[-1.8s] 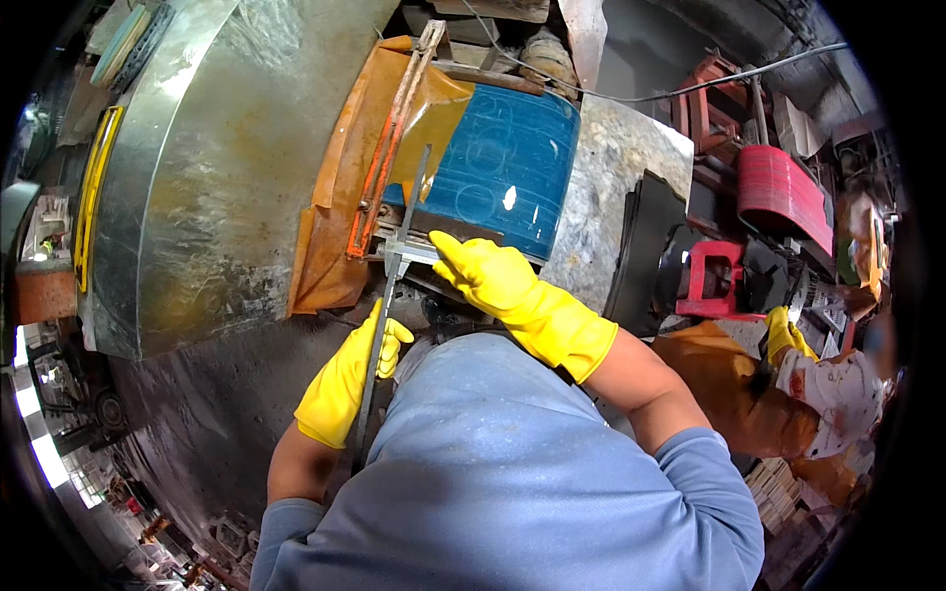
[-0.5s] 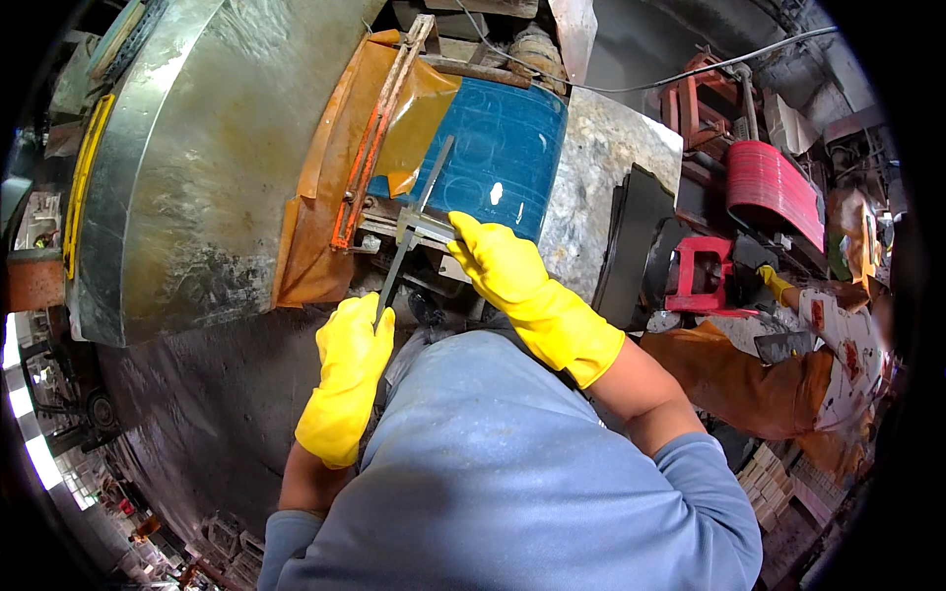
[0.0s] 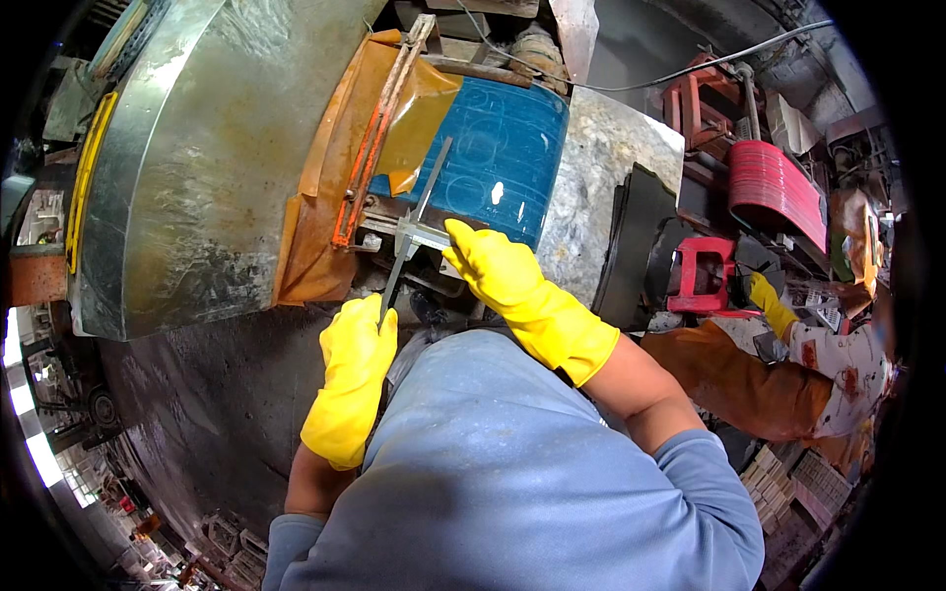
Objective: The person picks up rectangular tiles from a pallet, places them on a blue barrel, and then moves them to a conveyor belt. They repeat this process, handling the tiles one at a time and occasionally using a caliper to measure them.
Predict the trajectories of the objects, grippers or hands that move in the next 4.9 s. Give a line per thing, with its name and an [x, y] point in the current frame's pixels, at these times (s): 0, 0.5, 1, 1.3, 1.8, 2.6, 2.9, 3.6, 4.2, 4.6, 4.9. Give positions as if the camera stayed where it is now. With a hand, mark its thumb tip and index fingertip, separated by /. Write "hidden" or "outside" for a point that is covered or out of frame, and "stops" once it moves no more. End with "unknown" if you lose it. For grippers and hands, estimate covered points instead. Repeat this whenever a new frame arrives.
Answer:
metal caliper: [439, 239] [442, 241] [435, 247] [429, 213] [84, 189] hidden hidden hidden hidden hidden hidden
long dark polished tile: [402, 254] [406, 253] [402, 256] [389, 260] [389, 247] [390, 226] [509, 176] [652, 300] [645, 265] [649, 253] [649, 253]
left hand: [391, 315]/[383, 306] [393, 315]/[384, 310] [386, 315]/[377, 313] [361, 325]/[355, 326] [338, 334]/[342, 332] [350, 291]/[343, 285] [484, 212]/[483, 200] [492, 235]/[468, 180] [493, 242]/[473, 180] [511, 238]/[488, 188] [424, 318]/[410, 287]
right hand: [449, 257]/[450, 228] [449, 257]/[453, 235] [441, 262]/[443, 240] [437, 231]/[434, 227] [93, 162]/[72, 177] [468, 280]/[484, 255] [495, 282]/[497, 247] [662, 324]/[652, 342] [663, 288]/[673, 295] [648, 263]/[667, 258] [526, 273]/[533, 250]

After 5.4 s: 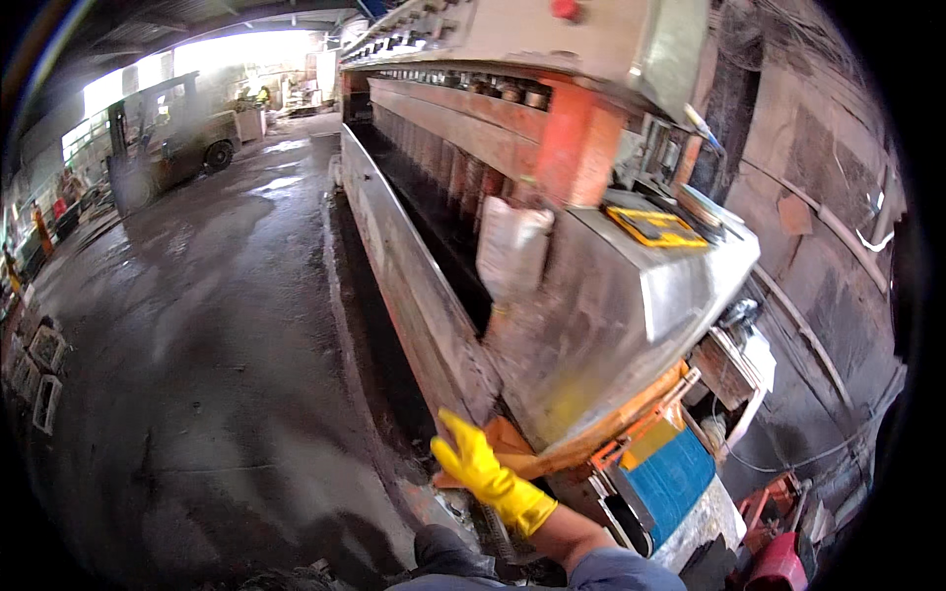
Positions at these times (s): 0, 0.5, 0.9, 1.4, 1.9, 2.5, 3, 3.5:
left hand: [268, 590]/outside [299, 482]/[293, 480] [271, 430]/[268, 435] [227, 346]/[225, 352] [248, 290]/[246, 295] [245, 258]/[243, 262] [260, 218]/[259, 220] [261, 211]/[260, 216]
right hand: [434, 445]/[444, 415] [436, 302]/[462, 281] [422, 257]/[443, 244] [437, 241]/[448, 243] [399, 200]/[406, 193] [381, 166]/[391, 163] [389, 172]/[396, 171] [391, 172]/[397, 174]

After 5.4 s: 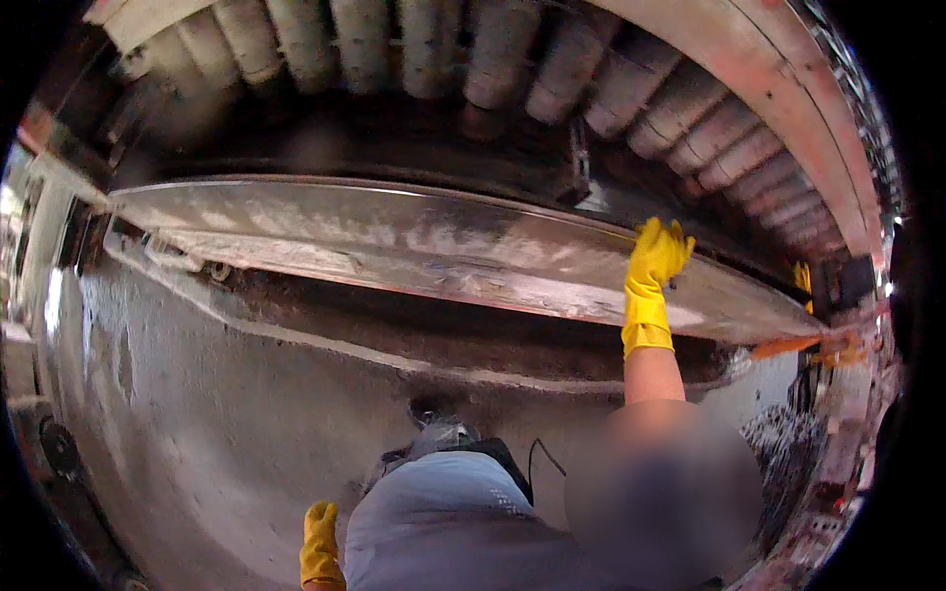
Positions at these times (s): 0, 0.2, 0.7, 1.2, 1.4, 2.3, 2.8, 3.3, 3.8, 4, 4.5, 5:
left hand: [335, 505]/[326, 499] [332, 511]/[329, 507] [327, 524]/[330, 522] [229, 499]/[231, 500] [209, 487]/[212, 489] [153, 421]/[156, 422] [147, 411]/[151, 413] [136, 422]/[141, 425] [123, 413]/[129, 418] [120, 404]/[126, 410] [83, 366]/[88, 375] [59, 314]/[63, 320]
right hand: [651, 220]/[652, 229] [637, 217]/[640, 214] [377, 195]/[391, 157] [211, 191]/[242, 177] [214, 191]/[245, 176] [137, 204]/[152, 192] [148, 198]/[165, 185] [169, 343]/[183, 341] [109, 268]/[120, 262] [80, 268]/[89, 262] [104, 263]/[112, 261] [91, 265]/[99, 262]

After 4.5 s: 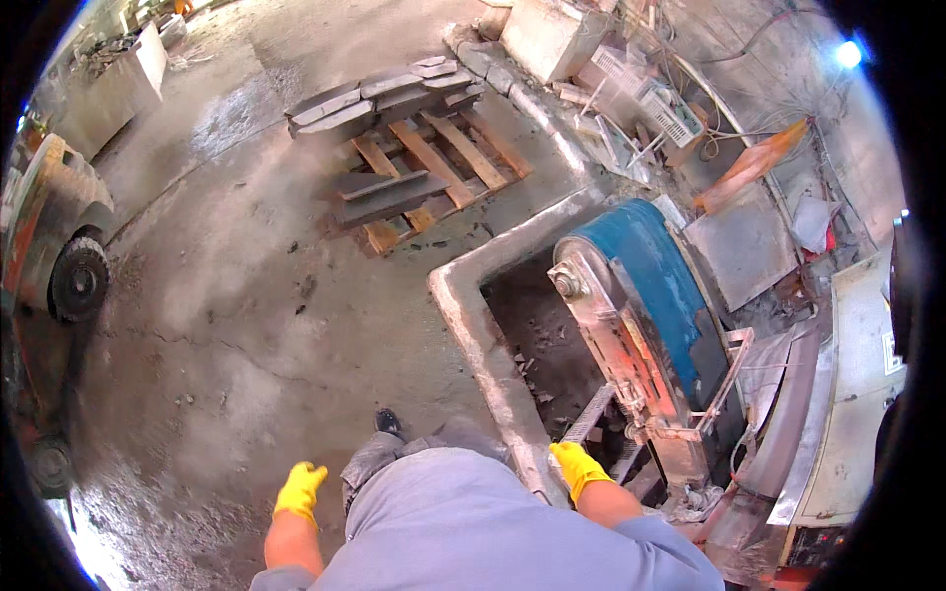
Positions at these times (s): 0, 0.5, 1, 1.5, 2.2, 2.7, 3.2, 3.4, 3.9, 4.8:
dark gray rectangular stone tile: [384, 186] [384, 186] [384, 186] [391, 195] [363, 172] [481, 175] [633, 301] [643, 310] [638, 311] [623, 274]
left hand: [329, 469]/[313, 466] [316, 320]/[305, 316] [324, 270]/[312, 269] [374, 212]/[371, 196] [350, 164]/[343, 171] [474, 159]/[464, 167] [644, 269]/[634, 265] [657, 285]/[646, 280] [657, 290]/[646, 290] [628, 270]/[628, 283]
right hand: [545, 448]/[551, 451] [476, 359]/[483, 363] [476, 222]/[480, 223] [425, 314]/[431, 326] [442, 344]/[449, 352] [648, 372]/[642, 390] [648, 376]/[635, 398] [652, 371]/[638, 392] [656, 374]/[638, 393] [646, 373]/[635, 397]

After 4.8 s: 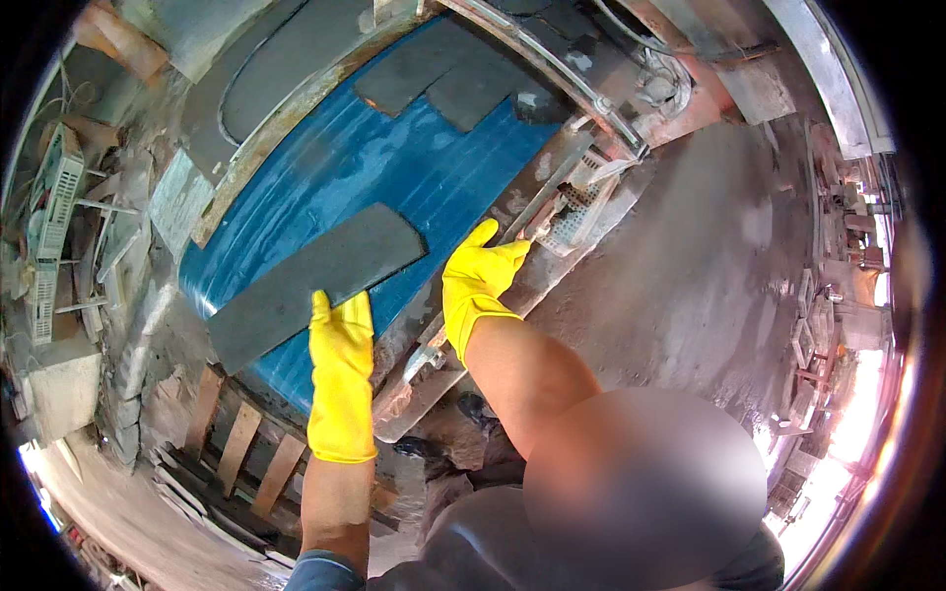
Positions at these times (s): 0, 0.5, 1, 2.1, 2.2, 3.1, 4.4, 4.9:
dark gray rectangular stone tile: [315, 281] [365, 255] [432, 224] [461, 193] stops
long gray stone tile with jagged end: [336, 503] [336, 503] [336, 503] [336, 503] [336, 503] [336, 503] [333, 555] [267, 430]
left hand: [315, 297]/[333, 283] [319, 330]/[280, 281] [405, 308]/[385, 258] [338, 367]/[298, 348] [332, 441]/[295, 435] [391, 510]/[363, 518] [393, 581]/[375, 570] [321, 509]/[263, 482]
right hand: [490, 221]/[530, 236] [484, 224]/[518, 238] [490, 234]/[524, 244] [503, 235]/[525, 236] [489, 262]/[503, 240] [489, 477]/[485, 459] [513, 324]/[525, 308] [481, 229]/[512, 251]

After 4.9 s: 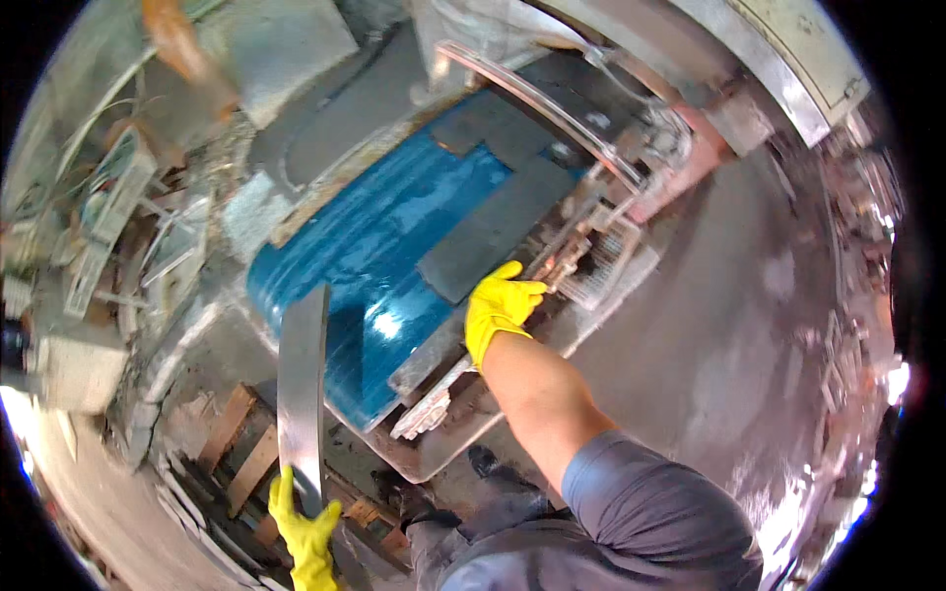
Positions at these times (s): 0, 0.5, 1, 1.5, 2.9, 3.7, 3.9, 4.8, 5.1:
long gray stone tile with jagged end: [301, 421] [410, 240] [423, 223] [380, 258] [419, 227] [431, 215] [431, 215] [383, 257] [383, 257]
left hand: [339, 508]/[286, 472] [376, 319]/[359, 264] [393, 295]/[379, 241] [325, 306]/[336, 279] [362, 339]/[350, 274] [375, 318]/[370, 264] [378, 316]/[374, 262] [412, 521]/[385, 516] [446, 576]/[436, 581]
right hand: [515, 264]/[542, 285] [514, 278]/[546, 297] [515, 278]/[547, 297] [515, 277]/[545, 296] [522, 276]/[550, 298] [520, 276]/[549, 296] [523, 276]/[550, 296] [508, 306]/[511, 281] [527, 258]/[554, 245]

